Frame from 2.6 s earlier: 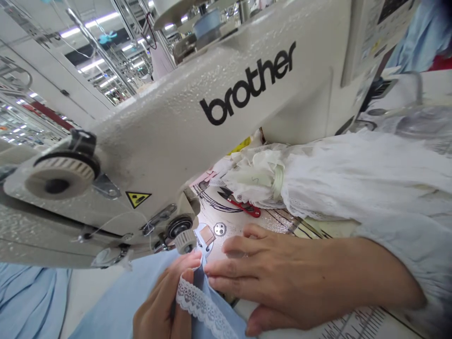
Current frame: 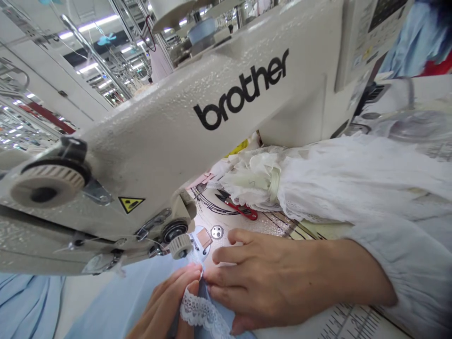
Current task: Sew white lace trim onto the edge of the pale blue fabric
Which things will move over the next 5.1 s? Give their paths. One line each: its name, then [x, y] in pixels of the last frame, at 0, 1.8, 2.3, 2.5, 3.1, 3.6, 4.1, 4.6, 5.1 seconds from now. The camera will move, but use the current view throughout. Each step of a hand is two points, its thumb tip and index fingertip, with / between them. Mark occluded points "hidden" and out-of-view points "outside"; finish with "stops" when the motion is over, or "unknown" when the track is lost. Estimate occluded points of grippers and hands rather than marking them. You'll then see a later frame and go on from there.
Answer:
white lace trim strip: hidden [201, 338] outside outside outside outside outside [211, 338] [215, 326]
pale blue fabric piece: [131, 301] [131, 313] [135, 304] [133, 304] [135, 312] [129, 309] [107, 320] [101, 332] [120, 314]
right hand: [227, 338]/[216, 291] outside/[216, 295] outside/[219, 298] outside/[227, 300] outside/[230, 299] outside/[224, 302] outside/[222, 306] outside/[222, 304] outside/[227, 302]

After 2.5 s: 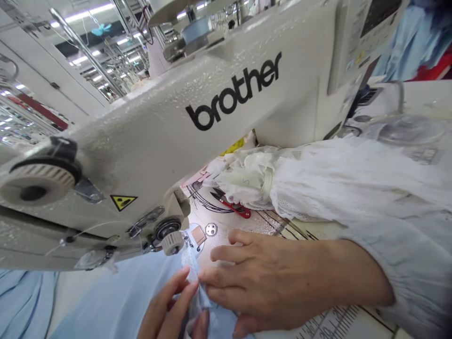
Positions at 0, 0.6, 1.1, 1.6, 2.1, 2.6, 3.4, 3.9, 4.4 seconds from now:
white lace trim strip: [192, 335] outside [188, 338] outside [202, 328] [206, 317] [194, 302] [197, 295] [194, 302]
pale blue fabric piece: [127, 297] [128, 304] [123, 301] [101, 312] [95, 323] [114, 306] [101, 309] [106, 302] [105, 303]
right hand: outside/[219, 293] outside/[221, 292] outside/[216, 295] outside/[214, 298] outside/[214, 296] outside/[218, 295] [215, 329]/[211, 282] [216, 324]/[211, 279] [215, 324]/[208, 274]

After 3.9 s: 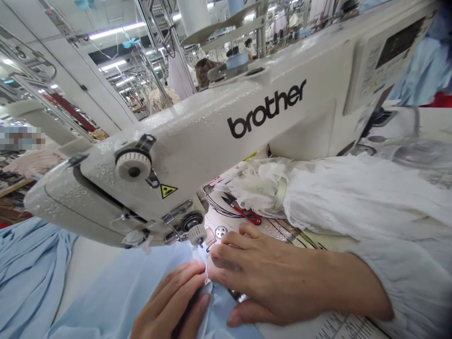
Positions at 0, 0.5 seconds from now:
left hand: [201, 301]/[204, 278] [196, 287]/[204, 273]

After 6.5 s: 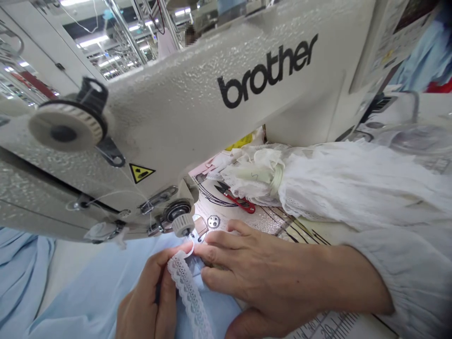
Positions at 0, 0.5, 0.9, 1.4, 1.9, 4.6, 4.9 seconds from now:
white lace trim strip: [188, 292] [189, 289] [190, 291] [188, 282] [189, 276] [184, 287] [182, 286]
pale blue fabric piece: [113, 282] [108, 285] [104, 286] [107, 283] [101, 284] [109, 279] [107, 278]
left hand: [171, 262]/[180, 251] [175, 266]/[185, 249] [179, 272]/[186, 254] [180, 279]/[189, 262] [183, 271]/[190, 253] [173, 268]/[184, 248] [175, 264]/[184, 244]
right hand: outside/[215, 282] outside/[216, 282] outside/[212, 280] outside/[208, 275] [217, 336]/[195, 265] [213, 335]/[197, 263] [212, 324]/[198, 262]

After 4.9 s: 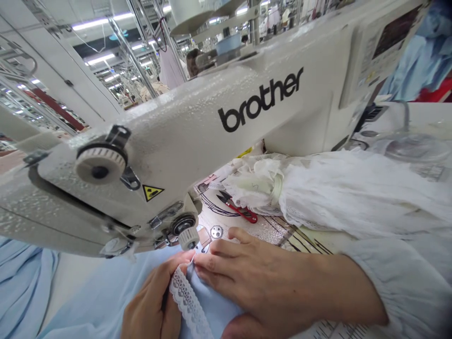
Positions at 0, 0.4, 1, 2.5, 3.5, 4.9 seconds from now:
white lace trim strip: [187, 299] [190, 301] [194, 300] [185, 296] [194, 290] [187, 288]
left hand: [180, 276]/[188, 256] [184, 285]/[191, 267] [184, 284]/[194, 263] [172, 277]/[182, 260] [184, 282]/[194, 260] [181, 277]/[188, 261]
right hand: outside/[203, 274] outside/[203, 278] outside/[202, 275] [214, 324]/[208, 275] [213, 337]/[216, 287] outside/[209, 277]

